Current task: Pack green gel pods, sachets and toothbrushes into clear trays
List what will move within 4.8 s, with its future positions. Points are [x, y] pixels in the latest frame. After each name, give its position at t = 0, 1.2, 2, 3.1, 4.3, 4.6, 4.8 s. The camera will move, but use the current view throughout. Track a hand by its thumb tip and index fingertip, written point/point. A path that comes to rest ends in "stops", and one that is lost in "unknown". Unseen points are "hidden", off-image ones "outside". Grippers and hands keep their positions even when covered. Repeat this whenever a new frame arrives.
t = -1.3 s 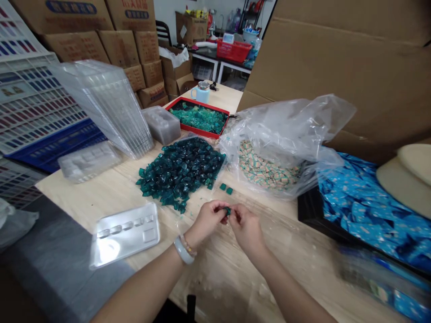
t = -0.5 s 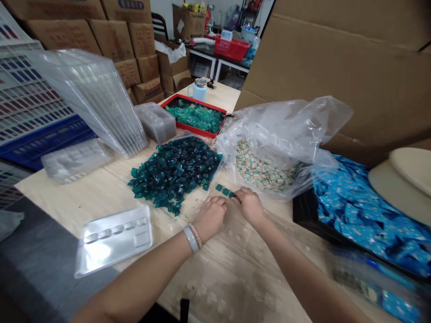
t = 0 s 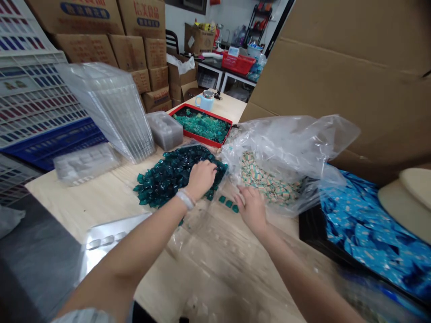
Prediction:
green gel pod: hidden [231, 210] [247, 209] [249, 204] [243, 213] stops
green gel pod: hidden hidden hidden hidden [238, 209] [250, 219] [255, 231]
left hand: [218, 172]/[218, 170] [240, 207]/[236, 213] [250, 214]/[249, 212] [245, 208]/[246, 202] [241, 210]/[242, 202] [253, 225]/[252, 213] [257, 232]/[258, 223]
right hand: [233, 191]/[233, 186] [239, 212]/[230, 207] [257, 217]/[250, 210] [251, 207]/[251, 207] [246, 212]/[245, 208] [254, 223]/[253, 223] [258, 232]/[257, 234]

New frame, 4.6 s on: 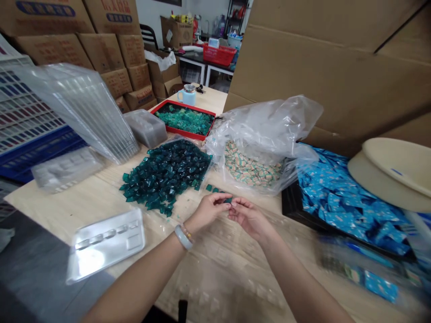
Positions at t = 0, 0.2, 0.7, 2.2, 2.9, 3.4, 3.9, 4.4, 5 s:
green gel pod: [229, 201] [233, 210] [241, 207] hidden [235, 202] stops
green gel pod: hidden hidden hidden [215, 199] [193, 221] [191, 229] stops
green gel pod: hidden hidden hidden [183, 190] [195, 215] [205, 236] [204, 251] [203, 222] [209, 231]
left hand: [233, 206]/[233, 197] [235, 211]/[237, 204] [235, 202]/[234, 197] [182, 182]/[186, 178] [187, 236]/[189, 236] [198, 241]/[199, 244] [202, 247]/[204, 255] [194, 215]/[194, 217] [203, 217]/[204, 218]
right hand: [233, 204]/[233, 205] [236, 212]/[237, 214] [240, 208]/[238, 207] [215, 201]/[217, 195] [194, 225]/[195, 219] [205, 245]/[206, 243] [203, 259]/[200, 249] [202, 226]/[201, 224] [204, 232]/[201, 229]

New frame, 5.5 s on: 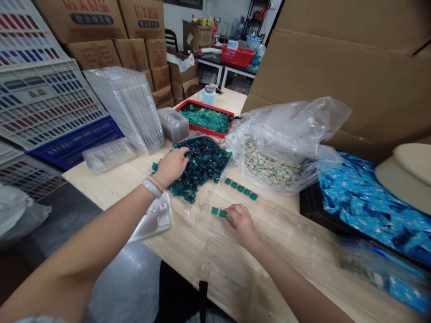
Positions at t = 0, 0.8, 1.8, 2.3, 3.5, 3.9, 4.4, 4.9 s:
green gel pod: hidden [175, 176] [231, 211] [245, 217] [235, 214] stops
green gel pod: hidden hidden hidden hidden hidden hidden [223, 158] [242, 208]
green gel pod: hidden hidden hidden hidden hidden hidden [201, 162] [214, 192]
left hand: [194, 161]/[194, 160] [180, 162]/[182, 169] [234, 212]/[236, 207] [237, 241]/[238, 243] [233, 236]/[239, 219] [205, 160]/[205, 158] [202, 163]/[201, 161] [249, 214]/[247, 219]
right hand: [225, 217]/[223, 213] [209, 177]/[194, 164] [235, 211]/[236, 212] [248, 221]/[247, 220] [234, 186]/[237, 192] [214, 142]/[211, 142] [222, 163]/[219, 159] [247, 216]/[245, 209]

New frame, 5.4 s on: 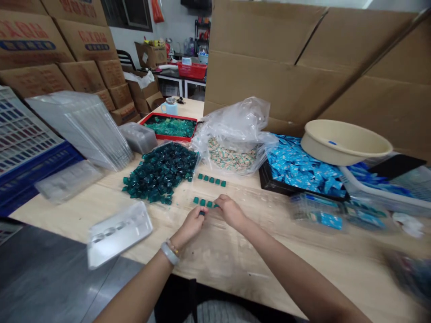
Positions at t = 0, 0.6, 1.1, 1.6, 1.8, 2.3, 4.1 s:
green gel pod: [202, 214] [211, 212] [300, 240] [327, 266] [285, 251] [228, 211] hidden
left hand: [203, 215]/[208, 210] [214, 209]/[209, 206] [299, 236]/[287, 239] [323, 264]/[309, 267] [288, 250]/[280, 258] [215, 204]/[210, 213] unknown
right hand: [218, 205]/[216, 207] [223, 210]/[222, 199] [318, 251]/[309, 240] [320, 266]/[309, 255] [282, 248]/[274, 241] [228, 213]/[224, 212] unknown

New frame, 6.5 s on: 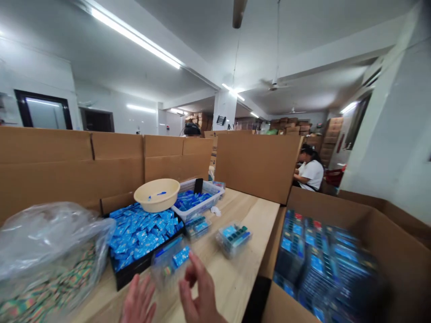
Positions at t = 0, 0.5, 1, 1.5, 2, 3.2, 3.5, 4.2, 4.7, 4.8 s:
right hand: [186, 279]/[194, 252] outside/[118, 289] outside outside outside outside outside outside outside outside

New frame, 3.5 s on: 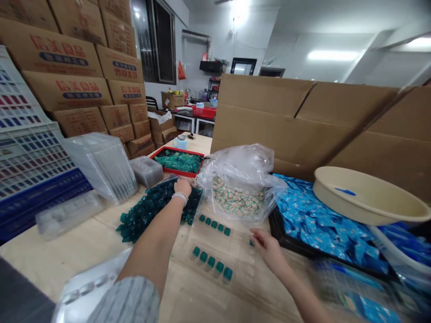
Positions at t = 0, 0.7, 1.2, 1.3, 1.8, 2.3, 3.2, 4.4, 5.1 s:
green gel pod: hidden [241, 277] [253, 247] [252, 248] [255, 247] [253, 245] [247, 245] [251, 244] [251, 244]
green gel pod: hidden hidden hidden hidden hidden hidden hidden [246, 309] [252, 251]
left hand: [192, 182]/[193, 182] [241, 282]/[243, 257] [258, 306]/[261, 281] [258, 306]/[261, 281] [258, 304]/[262, 281] [258, 307]/[261, 282] [258, 311]/[262, 285] [245, 311]/[243, 315] [226, 264]/[230, 250]
right hand: [254, 237]/[250, 232] [244, 276]/[239, 273] [256, 249]/[249, 244] [257, 249]/[249, 245] [256, 245]/[256, 249] [254, 246]/[251, 242] [251, 248]/[243, 244] [245, 321]/[240, 310] [254, 255]/[249, 252]

